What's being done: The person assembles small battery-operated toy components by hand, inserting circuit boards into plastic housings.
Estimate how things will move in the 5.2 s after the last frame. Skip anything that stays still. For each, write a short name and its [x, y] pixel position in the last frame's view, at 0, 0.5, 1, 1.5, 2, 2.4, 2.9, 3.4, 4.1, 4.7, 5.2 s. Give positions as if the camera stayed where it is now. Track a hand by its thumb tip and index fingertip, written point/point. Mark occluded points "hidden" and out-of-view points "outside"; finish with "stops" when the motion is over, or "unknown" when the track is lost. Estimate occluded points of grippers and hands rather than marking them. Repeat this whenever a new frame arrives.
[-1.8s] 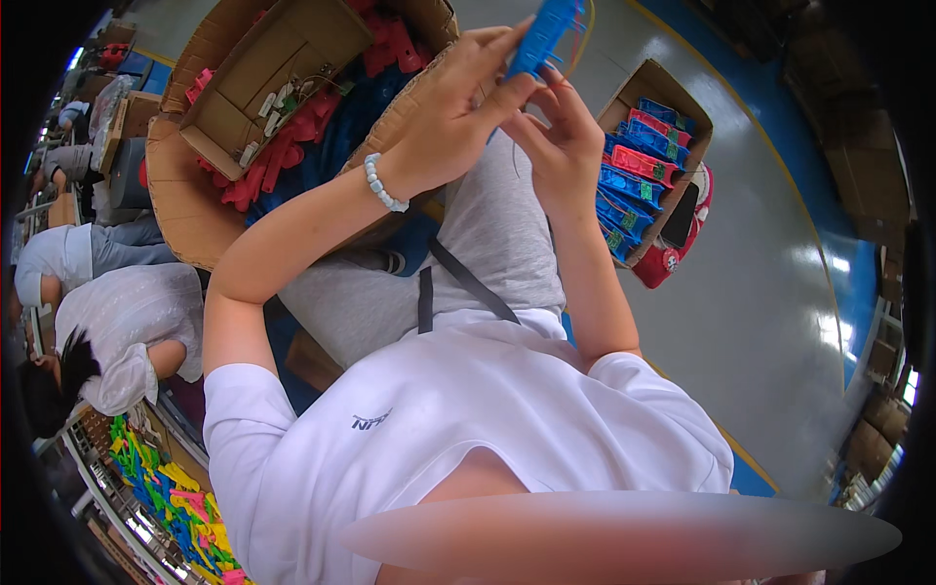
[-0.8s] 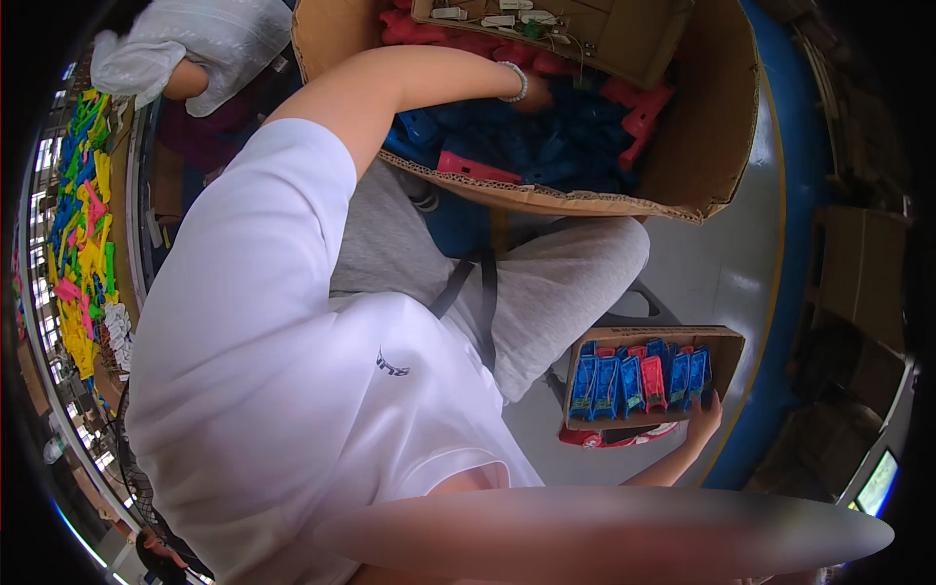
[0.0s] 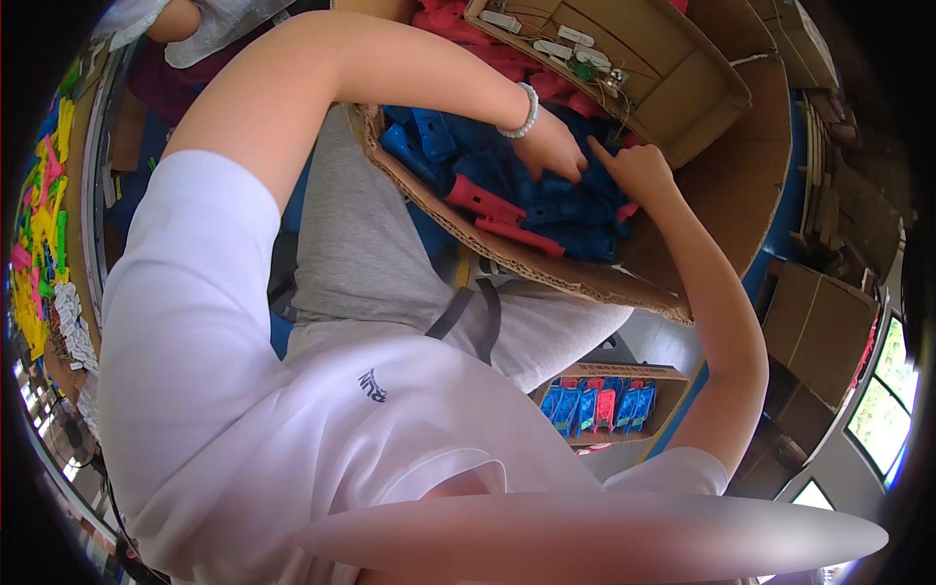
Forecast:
blue plastic housing: hidden [551, 87] [632, 5] outside outside outside outside outside [645, 9] outside outside
green circuit board with wires: hidden [636, 98] [677, 60] outside [585, 22] [607, 17] [617, 14] [622, 15] [628, 26] [635, 3] [622, 29]
left hand: [534, 174]/[565, 174] [594, 69]/[613, 58] [657, 56]/[669, 19] outside outside outside outside outside [622, 6]/outside outside outside
right hand: [623, 171]/[605, 148] [651, 106]/[647, 89] [701, 67]/[697, 54] [701, 8]/[701, 0] [610, 20]/[610, 16] [633, 19]/[628, 10] [639, 19]/[640, 15] [645, 19]/[650, 17] [652, 28]/[658, 18] [659, 26]/[639, 12] [582, 66]/[575, 46]

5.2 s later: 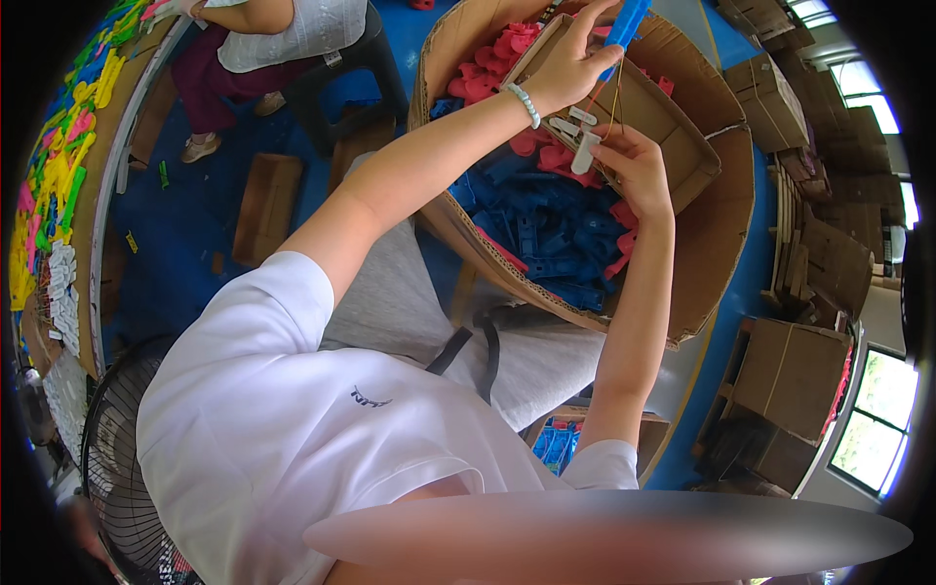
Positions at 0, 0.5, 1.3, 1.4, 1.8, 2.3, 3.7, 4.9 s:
blue plastic housing: [624, 29] [634, 128] [639, 133] [639, 140] [642, 118] [652, 124] [653, 398] [644, 437]
green circuit board with wires: [632, 116] [620, 136] [620, 138] [620, 147] [621, 130] [636, 129] [608, 390] hidden
left hand: [624, 38]/[621, 3] [640, 99]/[646, 119] [645, 102]/[656, 134] [649, 111]/[657, 145] [645, 98]/[641, 116] [640, 115]/[631, 105] [627, 372]/[635, 370] [576, 263]/[589, 251]
right hand: [599, 145]/[595, 128] [697, 125]/[707, 122] [681, 123]/[692, 104] [681, 128]/[686, 108] [661, 121]/[660, 100] [660, 115]/[663, 104] [579, 391]/[600, 392] [689, 450]/[693, 448]

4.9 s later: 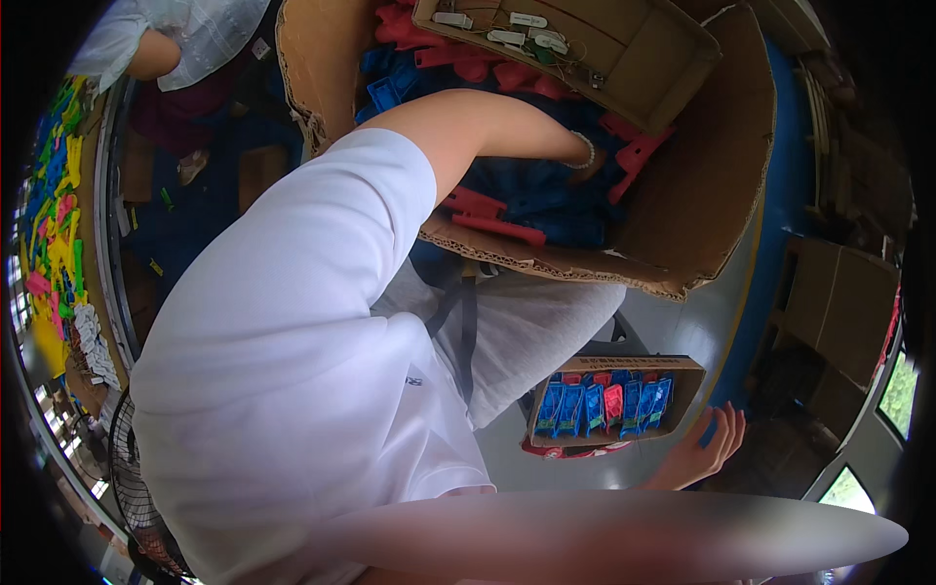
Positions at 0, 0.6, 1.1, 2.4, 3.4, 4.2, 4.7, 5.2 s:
blue plastic housing: hidden [462, 161] outside outside outside outside [519, 7] outside
green circuit board with wires: hidden [531, 50] outside outside outside [510, 6] [507, 25] [507, 24]
left hand: [560, 168]/[574, 150] [401, 150]/[441, 135] outside outside outside outside outside/[548, 4] outside/[527, 12]
right hand: [717, 396]/[723, 394] [534, 60]/[533, 41] outside outside outside outside outside outside

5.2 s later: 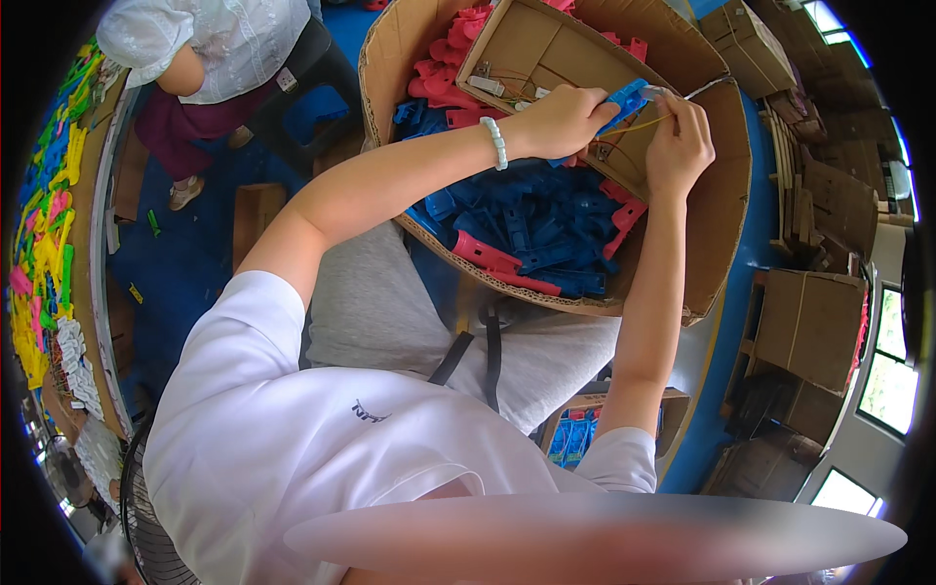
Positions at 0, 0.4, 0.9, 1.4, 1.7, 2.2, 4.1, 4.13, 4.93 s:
blue plastic housing: [614, 111] [611, 124] [617, 112] [628, 116] [624, 113] [643, 109] [672, 420] [672, 420] hidden
green circuit board with wires: [598, 135] [598, 134] [596, 130] [614, 129] [600, 135] [627, 137] hidden hidden hidden
pink plastic housing: hidden hidden hidden hidden hidden hidden [622, 219] [620, 218] [532, 234]
left hand: [618, 108]/[610, 127] [623, 96]/[630, 129] [621, 91]/[618, 109] [618, 114]/[607, 105] [622, 107]/[614, 98] [645, 88]/[645, 81] [617, 232]/[609, 216] [623, 232]/[613, 216] [519, 214]/[520, 209]
right hand: [666, 98]/[667, 93] [665, 100]/[669, 87] [636, 109]/[631, 91] [643, 109]/[648, 97] [641, 98]/[649, 84] [627, 158]/[643, 143] [642, 445]/[648, 441] [638, 447]/[644, 442] [551, 96]/[552, 90]

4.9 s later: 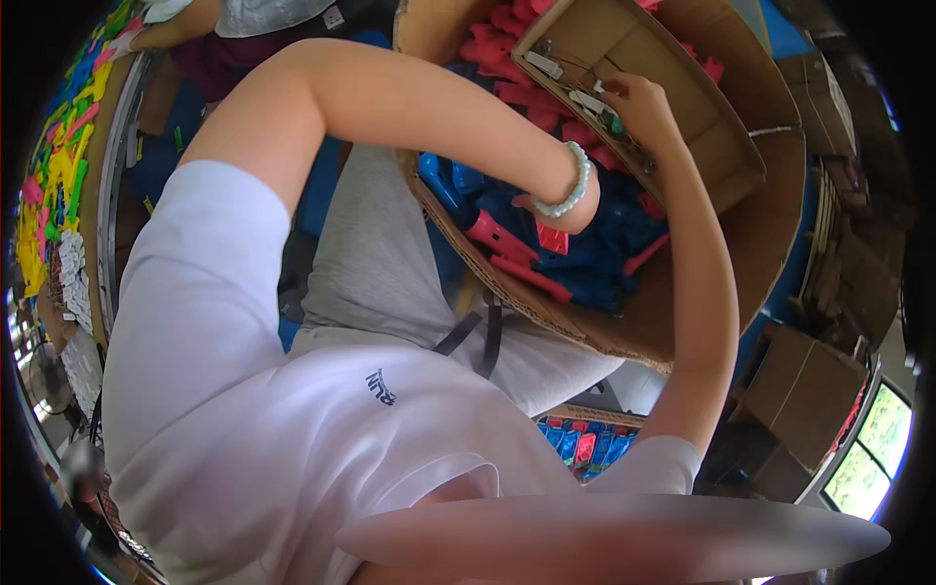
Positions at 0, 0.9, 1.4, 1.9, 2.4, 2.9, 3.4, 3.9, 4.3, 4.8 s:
pink plastic housing: [551, 231] outside [684, 23] [693, 12] [717, 83] [718, 88] [705, 103] [708, 94] [713, 101] [696, 45]
green circuit board with wires: hidden [605, 14] [677, 100] [689, 85] [697, 101] [696, 106] [691, 117] [690, 109] [693, 113] [693, 59]
left hand: [542, 208]/[545, 202] outside [648, 83]/[655, 41] [687, 87]/[678, 44] [702, 69]/[722, 75] [707, 93]/[721, 82] [694, 96]/[713, 102] [695, 90]/[711, 90] [695, 93]/[704, 88] [685, 36]/[708, 27]
right hand: [604, 91]/[607, 84] [613, 13]/[607, 3] [691, 99]/[677, 80] [711, 99]/[698, 84] [721, 106]/[717, 98] [718, 110]/[725, 100] [715, 121]/[720, 111] [713, 115]/[718, 102] [714, 119]/[721, 108] [665, 137]/[665, 114]

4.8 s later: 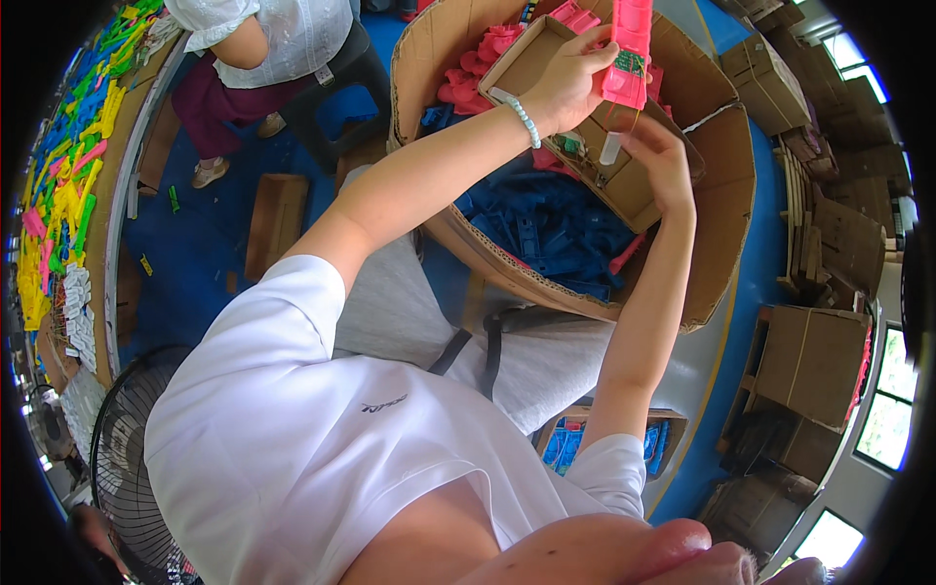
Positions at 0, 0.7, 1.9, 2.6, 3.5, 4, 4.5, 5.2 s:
pink plastic housing: [629, 50] [628, 124] [643, 128] [651, 115] [655, 120] [655, 350] [646, 459] [662, 445]
green circuit board with wires: [629, 61] [612, 133] [626, 138] hidden [639, 135] [635, 392] [639, 474] hidden
left hand: [619, 44]/[636, 34] [634, 104]/[644, 121] [646, 103]/[661, 130] [637, 115]/[626, 107] [650, 84]/[657, 104] [636, 381]/[661, 355] [520, 391]/[545, 395] [535, 197]/[542, 191]
right hand: [622, 132]/[619, 115] [693, 111]/[698, 106] [664, 113]/[665, 100] [661, 108]/[664, 95] [643, 174]/[634, 165] [609, 385]/[645, 388] [635, 483]/[651, 483] [644, 458]/[650, 458]

